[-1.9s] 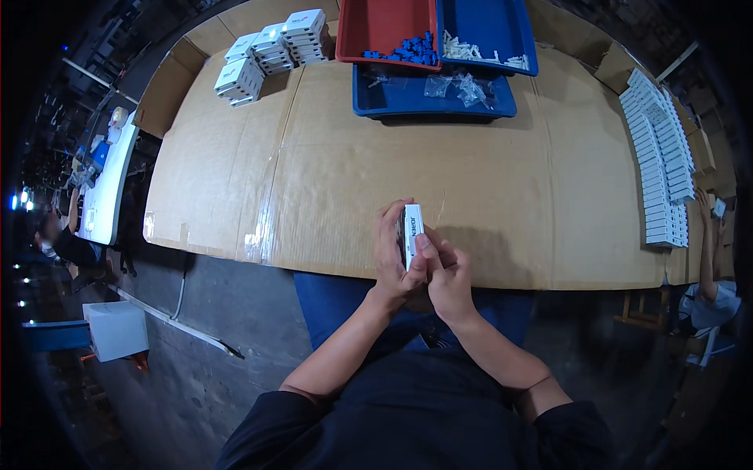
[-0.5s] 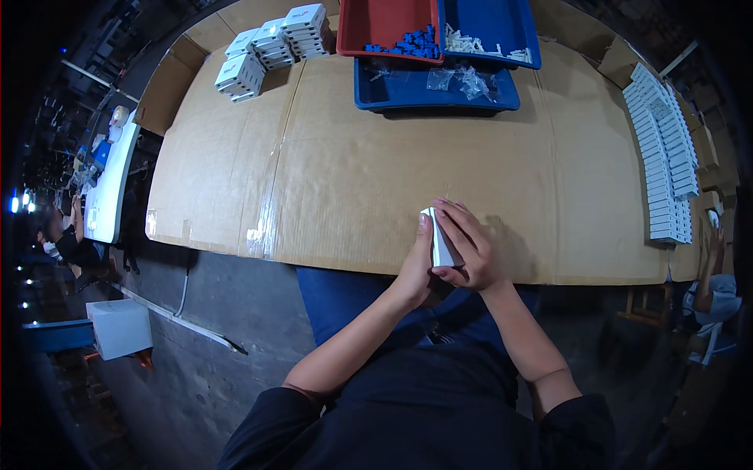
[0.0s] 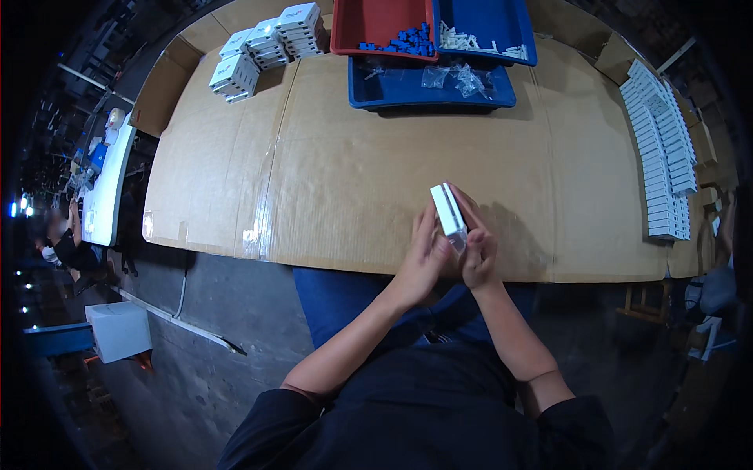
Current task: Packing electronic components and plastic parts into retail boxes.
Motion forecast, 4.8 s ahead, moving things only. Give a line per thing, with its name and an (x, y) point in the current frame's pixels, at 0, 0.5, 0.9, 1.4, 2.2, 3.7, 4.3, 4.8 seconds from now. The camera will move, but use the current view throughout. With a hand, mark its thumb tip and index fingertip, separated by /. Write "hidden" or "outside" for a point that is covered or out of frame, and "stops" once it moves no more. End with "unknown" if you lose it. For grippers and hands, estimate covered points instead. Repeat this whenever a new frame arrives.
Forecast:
white plastic box base with molded interior: (445, 211) (412, 214) (412, 219) (406, 217) (406, 213) (419, 224) (420, 231) (410, 217)
flat white square box cover: (455, 211) (427, 220) (427, 224) (418, 215) (419, 219) (426, 218) (429, 227) (424, 223)
left hand: (447, 234)/(437, 202) (408, 211)/(430, 208) (410, 215)/(436, 226) (405, 212)/(407, 191) (398, 213)/(401, 183) (432, 248)/(404, 187) (417, 253)/(413, 204) (414, 226)/(419, 193)
right hand: (473, 237)/(447, 194) (439, 246)/(437, 215) (442, 244)/(438, 217) (441, 235)/(431, 207) (418, 245)/(422, 206) (426, 230)/(422, 207) (434, 239)/(417, 237) (434, 257)/(437, 207)

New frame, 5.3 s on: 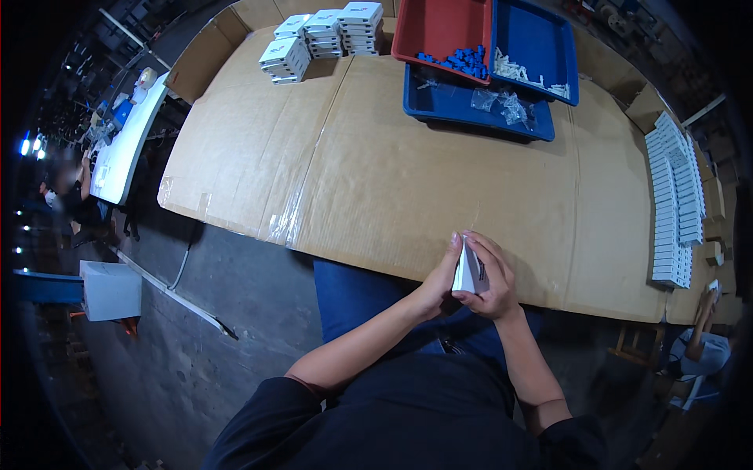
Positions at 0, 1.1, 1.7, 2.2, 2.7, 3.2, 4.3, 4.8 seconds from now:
white plastic box base with molded interior: (464, 268) (444, 240) (432, 197) stops
flat white square box cover: (476, 269) (487, 241) (494, 210) stops
small clear plastic bag: hidden hidden hidden (493, 97) (481, 249) (466, 245) (483, 242) (477, 230)
left hand: (453, 232)/(485, 248) (433, 262)/(442, 241) (447, 237)/(437, 199) (431, 226)/(423, 199) (478, 225)/(473, 239) (454, 217)/(459, 230) (479, 247)/(475, 237) (466, 237)/(463, 234)
right hand: (451, 297)/(471, 241) (478, 278)/(489, 261) (498, 144)/(500, 138) (497, 99)/(498, 99) (500, 218)/(498, 209) (481, 223)/(476, 227) (486, 236)/(486, 246) (485, 240)/(492, 244)

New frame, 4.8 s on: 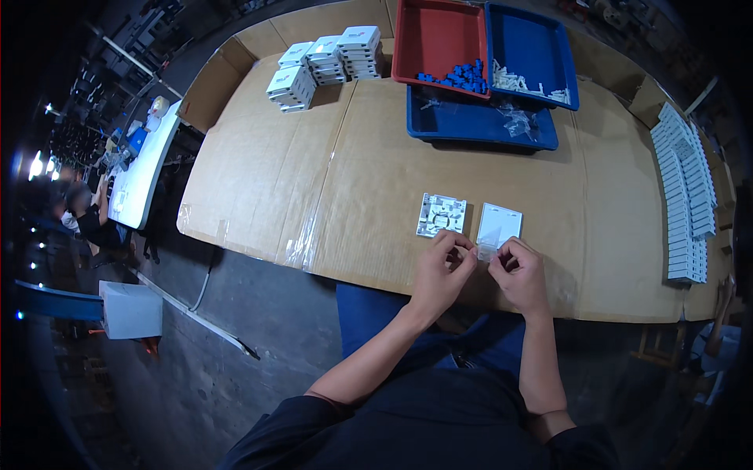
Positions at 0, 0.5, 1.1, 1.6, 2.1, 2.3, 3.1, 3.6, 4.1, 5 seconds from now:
small clear plastic bag: (485, 246) (479, 230) (477, 249) (475, 264) (487, 262) (480, 259) (475, 264) (475, 266) (474, 264) (468, 244)
left hand: (475, 254)/(471, 250) (477, 249)/(480, 253) (476, 255)/(464, 223) (481, 275)/(481, 238) (478, 277)/(490, 238) (474, 274)/(485, 236) (481, 272)/(482, 251) (481, 274)/(482, 253) (480, 271)/(481, 252) (454, 224)/(481, 224)
right hand: (494, 255)/(501, 259) (500, 249)/(494, 238) (499, 249)/(493, 242) (492, 258)/(492, 255) (485, 266)/(487, 265) (486, 258)/(483, 260) (535, 83)/(528, 80) (526, 84)/(524, 78) (521, 83)/(527, 85) (513, 201)/(516, 193)

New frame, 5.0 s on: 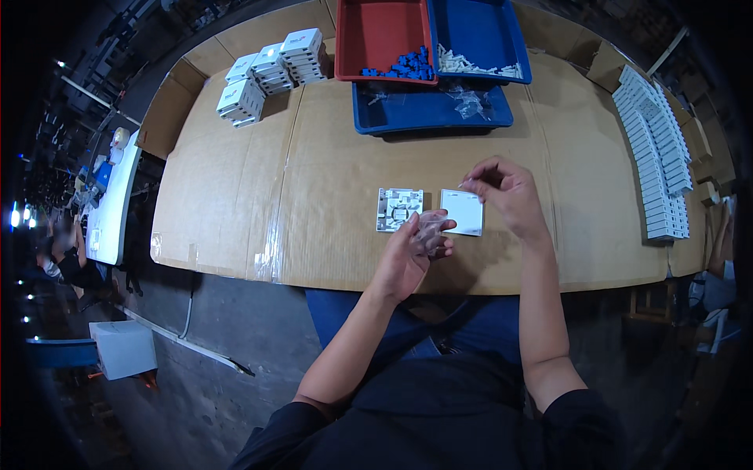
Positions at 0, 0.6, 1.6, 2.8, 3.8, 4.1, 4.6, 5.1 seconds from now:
small clear plastic bag: (429, 234) (437, 244) (435, 246) (436, 248) (442, 259) (443, 254) (439, 258) (439, 248)
small metal screw: (462, 186) (436, 223) hidden hidden hidden hidden hidden hidden
white plastic wall anchor: hidden hidden hidden (460, 161) (440, 248) (441, 268) stops
left hand: (412, 215)/(441, 212) (419, 218)/(448, 222) (413, 222)/(451, 232) (417, 218)/(457, 230) (430, 235)/(452, 248) (428, 232)/(450, 242) (427, 234)/(444, 236) (413, 221)/(455, 231)
right hand: (469, 184)/(471, 175) (444, 222)/(439, 227) (450, 138)/(445, 139) (472, 157)/(470, 154) (442, 248)/(437, 255) (437, 237)/(432, 243) (425, 247)/(429, 253) (464, 109)/(464, 116)

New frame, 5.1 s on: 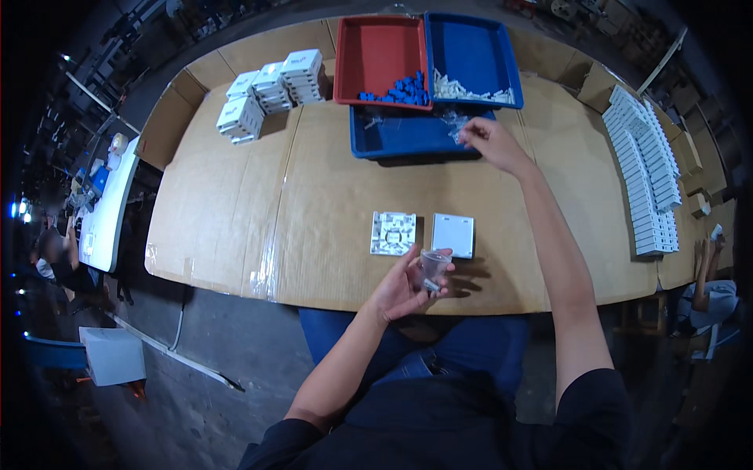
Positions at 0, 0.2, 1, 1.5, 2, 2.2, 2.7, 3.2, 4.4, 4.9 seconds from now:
small metal screw: hidden hidden hidden (484, 71) (450, 242) (441, 252) (433, 260) hidden hidden hidden
left hand: (408, 243)/(448, 253) (414, 243)/(452, 252) (416, 245)/(451, 253) (415, 249)/(449, 255) (413, 245)/(446, 253) (420, 249)/(451, 258) (426, 258)/(449, 270) (424, 257)/(443, 262) (418, 247)/(452, 258) (419, 247)/(453, 257)
right hand: (459, 134)/(460, 141) (475, 94)/(473, 93) (467, 90)/(466, 88) (491, 76)/(482, 70) (456, 243)/(455, 236) (451, 257)/(447, 250) (445, 274)/(439, 275) (425, 270)/(423, 278) (468, 89)/(469, 85) (487, 67)/(486, 65)

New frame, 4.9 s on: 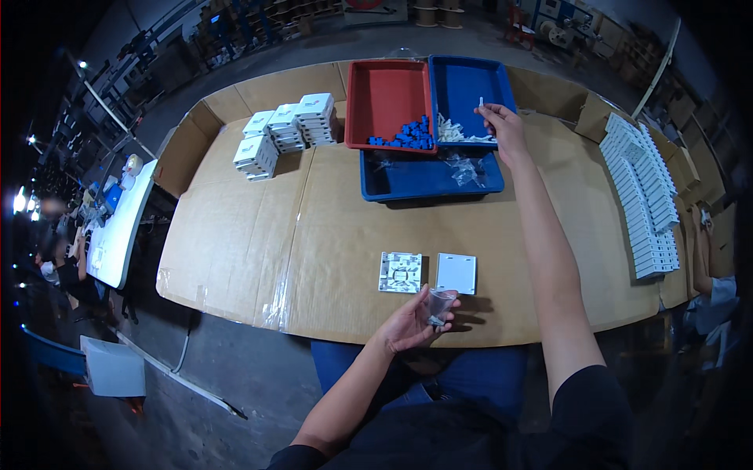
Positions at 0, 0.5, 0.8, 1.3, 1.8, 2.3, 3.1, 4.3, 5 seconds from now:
white plastic wall anchor: (481, 103) (474, 206) (448, 285) (439, 305) hidden hidden hidden hidden hidden
thin translucent splice sleeve: hidden hidden hidden hidden hidden hidden hidden (470, 202) (445, 300)
left hand: (423, 285)/(455, 293) (420, 284)/(453, 293) (421, 286)/(452, 295) (431, 296)/(453, 309) (427, 291)/(449, 302) (427, 292)/(449, 299) (421, 285)/(452, 297) stops
right hand: (486, 110)/(485, 108) (480, 206)/(476, 199) (457, 287)/(455, 281) (451, 311)/(441, 314) (436, 307)/(432, 310) (433, 303)/(427, 306) (462, 131)/(457, 131) (479, 210)/(474, 205) (461, 299)/(455, 294)

